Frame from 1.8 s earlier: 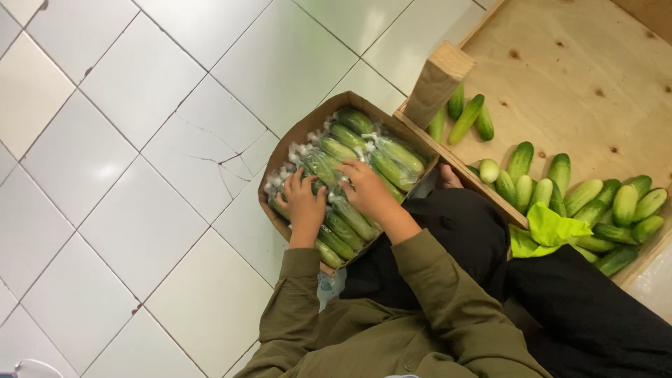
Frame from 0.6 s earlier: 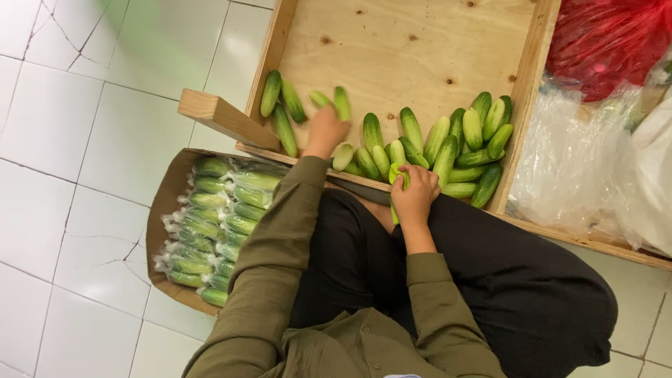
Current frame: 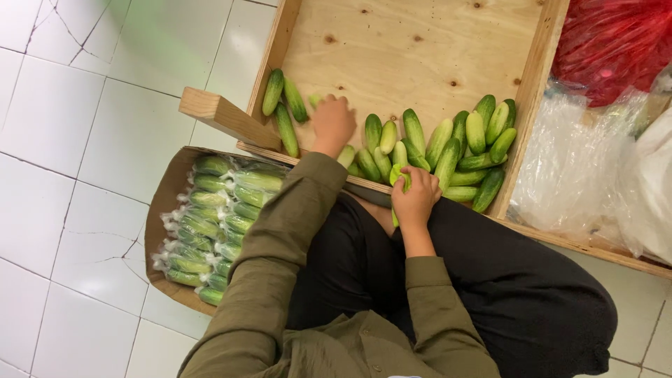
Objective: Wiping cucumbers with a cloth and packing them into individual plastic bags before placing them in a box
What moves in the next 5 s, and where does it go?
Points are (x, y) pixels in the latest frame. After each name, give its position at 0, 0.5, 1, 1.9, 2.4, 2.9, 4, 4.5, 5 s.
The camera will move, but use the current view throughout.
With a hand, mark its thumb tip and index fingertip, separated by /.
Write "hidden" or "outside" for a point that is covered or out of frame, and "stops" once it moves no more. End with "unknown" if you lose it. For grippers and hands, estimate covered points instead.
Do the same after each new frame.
lime green cloth: (399, 177) (408, 182) (408, 182) (408, 182) (408, 182) (408, 182) (399, 191) stops
green cucumber: (295, 100) (295, 100) (314, 83) outside stops
dark green cucumber: (273, 91) (273, 91) (293, 104) (336, 91) (368, 68) hidden (371, 134) stops
green cucumber: (286, 128) (298, 117) (310, 106) hidden hidden hidden hidden hidden hidden
small green cucumber: (317, 102) (326, 107) (336, 108) hidden hidden hidden hidden hidden hidden
left hand: (353, 112)/(343, 107) (280, 99)/(272, 92) (316, 118)/(312, 125) (402, 118)/(389, 134) (365, 96)/(363, 97) (357, 132)/(355, 133) (382, 155)/(379, 146) (385, 148)/(386, 135) (375, 130)/(373, 117)
right hand: (401, 180)/(403, 173) (331, 135)/(330, 123) (333, 133)/(330, 120) (439, 161)/(430, 157) (431, 158)/(426, 155) (431, 161)/(425, 158) (395, 197)/(401, 180) (396, 200)/(399, 182) (405, 196)/(402, 181)

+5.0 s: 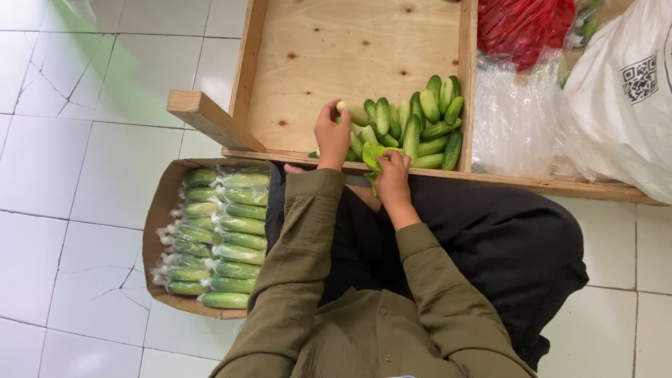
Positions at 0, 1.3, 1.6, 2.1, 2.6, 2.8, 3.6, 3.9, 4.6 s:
lime green cloth: (375, 158) (376, 154) (353, 171) (380, 140) (347, 175) (357, 165) (356, 165) (379, 129) (370, 145)
pale-tipped green cucumber: (353, 112) (378, 183) (360, 155) (378, 172) (360, 147) (368, 144) (375, 146) (377, 167) (372, 171)
left hand: (343, 111)/(339, 101) (375, 148)/(383, 147) (341, 139)/(347, 136) (376, 140)/(380, 143) (349, 131)/(361, 136) (360, 127)/(375, 134) (364, 132)/(367, 137) (376, 135)/(380, 141) (369, 138)/(375, 142)
right hand: (383, 171)/(378, 159) (386, 153)/(399, 137) (360, 173)/(365, 165) (391, 138)/(396, 132) (355, 175)/(364, 162) (365, 164)/(373, 152) (365, 166)/(371, 153) (390, 131)/(396, 124) (381, 147)/(387, 135)

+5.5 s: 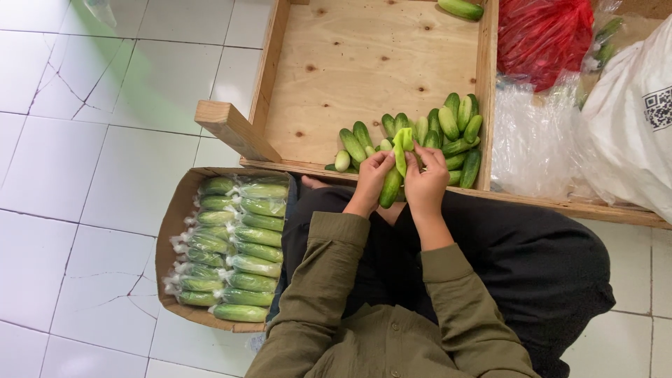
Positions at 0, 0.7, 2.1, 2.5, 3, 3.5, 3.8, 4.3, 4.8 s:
lime green cloth: (402, 149) (401, 153) (393, 167) (415, 156) (426, 155) (383, 178) (416, 164) (383, 173) (418, 161)
pale-tipped green cucumber: (392, 184) (392, 184) (385, 182) (396, 186) (403, 186) (381, 154) (397, 185) (382, 154) (394, 185)
left hand: (394, 151)/(398, 155) (390, 152)/(395, 154) (384, 148)/(388, 150) (406, 156)/(405, 148) (414, 158)/(417, 153) (369, 140)/(375, 137) (409, 154)/(410, 150) (373, 138)/(378, 132) (407, 160)/(411, 154)
right hand: (410, 152)/(416, 140) (409, 155)/(414, 144) (397, 172)/(400, 166) (419, 160)/(425, 156) (433, 155)/(435, 152) (386, 177)/(390, 177) (421, 165)/(426, 164) (385, 175)/(391, 174) (422, 161)/(430, 159)

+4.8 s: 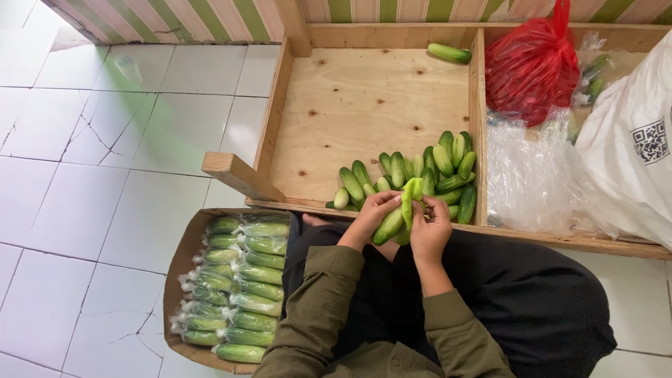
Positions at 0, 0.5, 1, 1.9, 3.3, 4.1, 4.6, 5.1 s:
lime green cloth: (411, 200) (371, 219) (385, 208) (366, 223) (397, 204) (418, 196) (374, 218) (399, 204)
pale-tipped green cucumber: (391, 223) (375, 194) (383, 214) (369, 200) (383, 221) (394, 225) (374, 191) (385, 221)
left hand: (402, 198)/(406, 192) (365, 182)/(369, 184) (382, 186)/(384, 188) (364, 183)/(372, 184) (391, 194)/(393, 193) (407, 201)/(408, 197) (364, 182)/(369, 181) (389, 191)/(394, 196)
right hand: (415, 200)/(422, 198) (374, 216)/(381, 213) (387, 208)/(394, 208) (371, 222)/(375, 217) (400, 206)/(407, 207) (421, 198)/(426, 197) (374, 217)/(381, 217) (404, 204)/(410, 205)

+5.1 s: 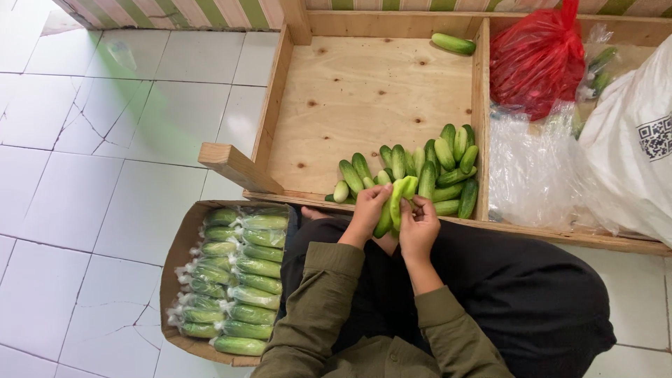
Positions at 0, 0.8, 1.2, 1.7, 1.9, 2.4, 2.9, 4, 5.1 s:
lime green cloth: (400, 198) (404, 202) (408, 203) (416, 205) stops
pale-tipped green cucumber: (385, 215) (384, 209) (415, 209) (532, 280) (530, 275) (531, 270) (532, 262) (531, 269) (522, 301)
clear plastic bag: hidden hidden hidden hidden hidden hidden (516, 195) (516, 194) (448, 255)
left hand: (389, 185)/(394, 190) (390, 184)/(386, 186) (413, 191)/(410, 191) (502, 207)/(505, 206) (511, 207)/(519, 200) (523, 200)/(539, 176) (506, 202)/(508, 194) (506, 192)/(506, 180) (454, 253)/(455, 235)
right hand: (405, 199)/(411, 200) (407, 205)/(419, 192) (417, 203)/(420, 195) (533, 278)/(519, 254) (532, 273)/(515, 250) (533, 270)/(514, 245) (535, 261)/(516, 238) (533, 269)/(516, 246) (509, 310)/(530, 288)

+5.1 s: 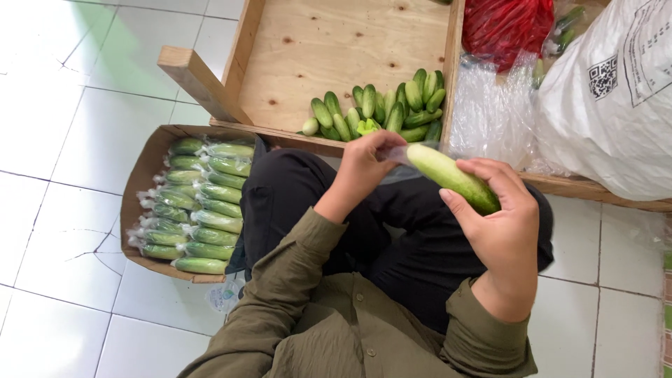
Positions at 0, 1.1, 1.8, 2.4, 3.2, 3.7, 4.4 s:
pale-tipped green cucumber: (453, 178) (400, 160) (396, 129) (377, 106) (350, 107) stops
clear plastic bag: (399, 163) (403, 174) (397, 134) (400, 60) (348, 56) (338, 55) (353, 59)
left hand: (405, 162)/(406, 142) (409, 177)/(407, 147) (407, 143)/(402, 108) (393, 108)/(381, 98) (361, 89)/(358, 88) (362, 90)/(355, 80) (369, 93)/(364, 85)
right hand: (441, 189)/(459, 165) (395, 163)/(412, 143) (394, 98)/(404, 106) (410, 78)/(456, 44) (376, 135)/(385, 128) (376, 129)/(378, 126) (386, 141)/(384, 134)

